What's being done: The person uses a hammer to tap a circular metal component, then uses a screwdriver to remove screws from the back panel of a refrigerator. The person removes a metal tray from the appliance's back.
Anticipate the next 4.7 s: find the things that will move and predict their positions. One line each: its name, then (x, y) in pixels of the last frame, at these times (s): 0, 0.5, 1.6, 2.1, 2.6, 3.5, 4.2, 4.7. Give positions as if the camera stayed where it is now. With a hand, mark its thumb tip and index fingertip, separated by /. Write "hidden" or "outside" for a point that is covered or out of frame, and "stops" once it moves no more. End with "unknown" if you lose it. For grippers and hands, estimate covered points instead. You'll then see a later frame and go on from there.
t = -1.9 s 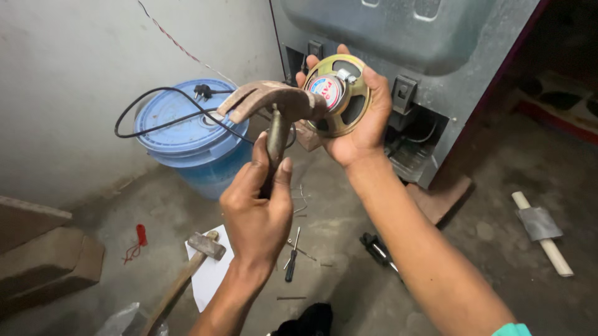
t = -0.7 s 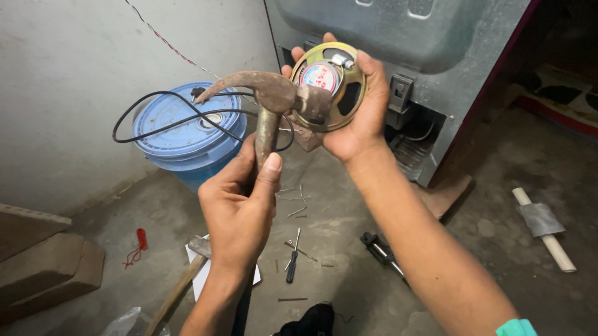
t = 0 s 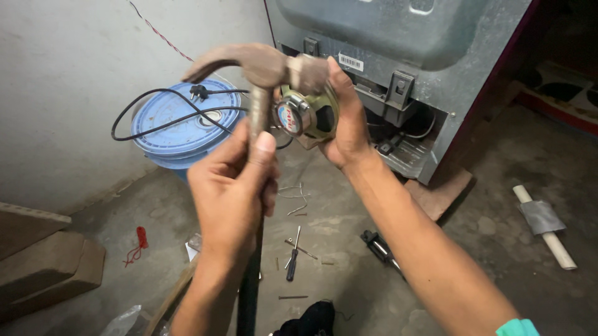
rusty claw hammer: (261, 117) (243, 112) (263, 154) (251, 249) (271, 148) (274, 143) (275, 149) (243, 126)
small round speaker with hose clamp: (309, 112) (317, 101) hidden hidden hidden (331, 91) (333, 90) (337, 93)
left hand: (266, 140)/(269, 118) (254, 133)/(258, 119) (273, 155)/(278, 144) (256, 172)/(264, 186) (273, 167)/(277, 171) (271, 158)/(288, 152) (265, 160)/(285, 153) (252, 149)/(262, 144)

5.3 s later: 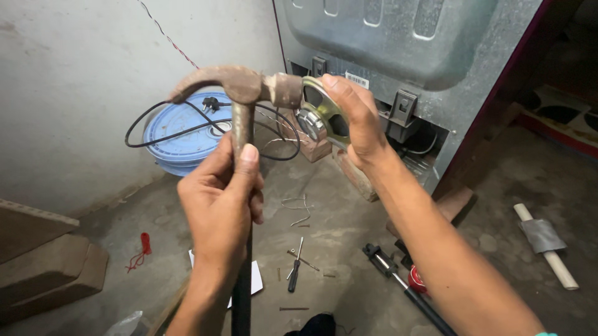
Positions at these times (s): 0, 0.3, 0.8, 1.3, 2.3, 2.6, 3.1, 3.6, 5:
rusty claw hammer: (243, 131) (277, 138) outside outside outside outside outside (265, 10) outside
small round speaker with hose clamp: (324, 114) (329, 102) outside (310, 39) (338, 46) (342, 40) (312, 78) (309, 58) (332, 19)
left hand: (256, 155)/(256, 133) (280, 161)/(278, 135) outside (244, 10)/outside (308, 30)/outside (302, 18)/outside (268, 29)/outside (259, 57)/(242, 7) (246, 12)/outside
right hand: (331, 82)/(310, 88) (338, 74)/(314, 82) outside outside outside outside (362, 20)/(314, 33) outside/(320, 5) outside

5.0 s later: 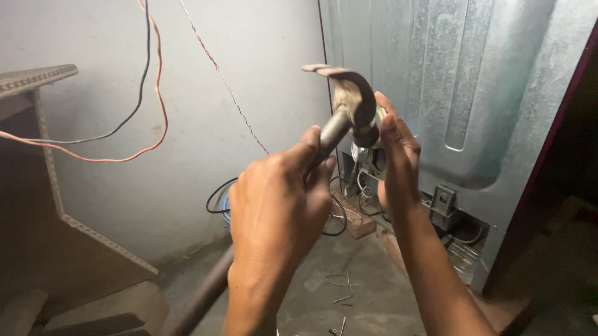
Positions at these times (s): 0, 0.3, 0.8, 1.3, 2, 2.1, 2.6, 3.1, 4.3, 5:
rusty claw hammer: (332, 133) (344, 152) (355, 155) (343, 136) (344, 137) (344, 135) (359, 149) (352, 132) (340, 131) (339, 125)
small round speaker with hose clamp: (374, 145) (384, 140) (393, 127) (395, 134) (389, 131) (389, 129) (410, 139) (399, 138) (385, 145) (406, 131)
left hand: (328, 161)/(319, 126) (333, 176)/(329, 160) (344, 179)/(338, 165) (334, 166)/(326, 134) (334, 174)/(322, 137) (329, 174)/(321, 139) (348, 177)/(339, 162) (343, 169)/(334, 134) (339, 155)/(328, 133) (341, 151)/(330, 133)
right hand: (392, 116)/(376, 95) (389, 123)/(379, 98) (404, 113)/(390, 89) (417, 111)/(402, 88) (399, 111)/(402, 87) (398, 112)/(403, 88) (443, 104)/(419, 91) (435, 104)/(406, 92) (425, 113)/(390, 102) (455, 101)/(417, 80)

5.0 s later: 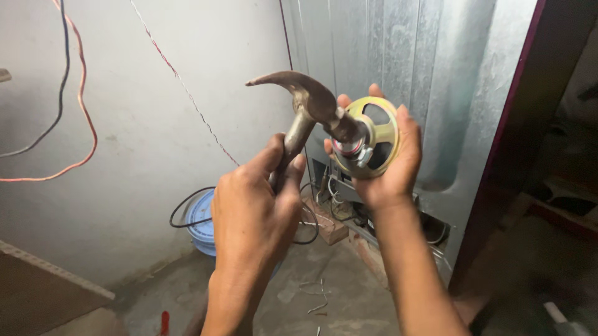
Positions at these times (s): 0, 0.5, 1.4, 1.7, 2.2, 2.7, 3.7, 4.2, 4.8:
small round speaker with hose clamp: (365, 138) (355, 146) (343, 156) (341, 158) (344, 156) (341, 159) (355, 147) (356, 146) (346, 155)
left hand: (299, 161)/(288, 143) (297, 164)/(282, 134) (295, 169)/(281, 135) (296, 169)/(280, 136) (299, 174)/(282, 138) (294, 178)/(282, 142) (288, 162)/(272, 138) (302, 171)/(290, 133) (298, 171)/(281, 151)
right hand: (408, 108)/(373, 89) (387, 110)/(354, 101) (375, 119)/(342, 116) (373, 123)/(340, 120) (373, 124)/(343, 120) (369, 123)/(338, 120) (393, 111)/(356, 99) (379, 114)/(359, 98) (378, 118)/(341, 113)

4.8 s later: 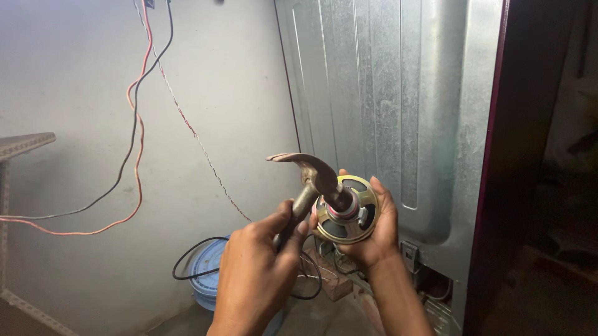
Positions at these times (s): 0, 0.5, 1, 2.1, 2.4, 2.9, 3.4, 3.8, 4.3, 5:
rusty claw hammer: (303, 203) (304, 211) (312, 206) (319, 210) (312, 195) (329, 203) (299, 186) (315, 192) (307, 187) (326, 208)
small round speaker with hose clamp: (347, 210) (365, 205) (378, 203) (381, 197) (369, 198) (367, 206) (345, 206) (360, 205) (352, 206) (379, 202)
left hand: (303, 225)/(290, 207) (304, 229)/(296, 210) (310, 233)/(300, 202) (315, 235)/(306, 204) (311, 225)/(299, 192) (321, 229)/(314, 198) (298, 214)/(285, 186) (312, 220)/(302, 191) (301, 213)/(292, 186) (319, 230)/(314, 201)
right hand: (374, 178)/(342, 172) (394, 182)/(368, 170) (401, 178)/(386, 165) (406, 171)/(391, 158) (393, 173)/(374, 161) (386, 172)/(369, 161) (360, 181)/(346, 165) (382, 174)/(360, 162) (372, 177)/(349, 164) (409, 175)/(385, 168)

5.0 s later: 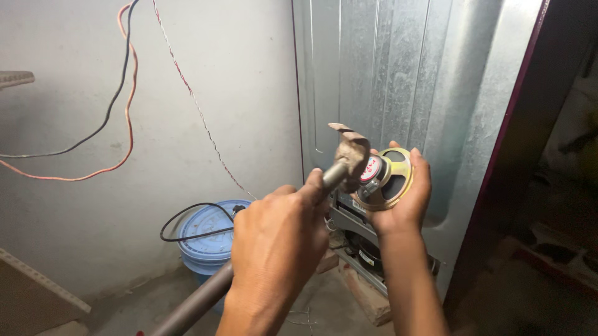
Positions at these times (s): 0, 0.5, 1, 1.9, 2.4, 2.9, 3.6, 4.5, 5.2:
rusty claw hammer: (334, 177) (341, 185) (335, 181) (338, 178) (327, 166) (290, 154) (305, 166) (312, 162) (303, 162)
small round speaker with hose clamp: (382, 178) (388, 176) (384, 180) (378, 177) (383, 168) (369, 173) (373, 172) (381, 172) (359, 178)
left hand: (325, 199)/(321, 169) (331, 207)/(329, 182) (324, 202)/(322, 181) (330, 201)/(327, 172) (321, 194)/(313, 159) (293, 176)/(279, 154) (304, 186)/(294, 161) (312, 188)/(299, 159) (305, 183)/(289, 157)
right hand: (418, 152)/(392, 144) (417, 151)/(407, 139) (419, 155)/(395, 149) (392, 160)/(399, 149) (405, 154)/(410, 136) (390, 158)/(385, 134) (397, 160)/(391, 139) (409, 160)/(384, 137) (386, 162)/(369, 144)

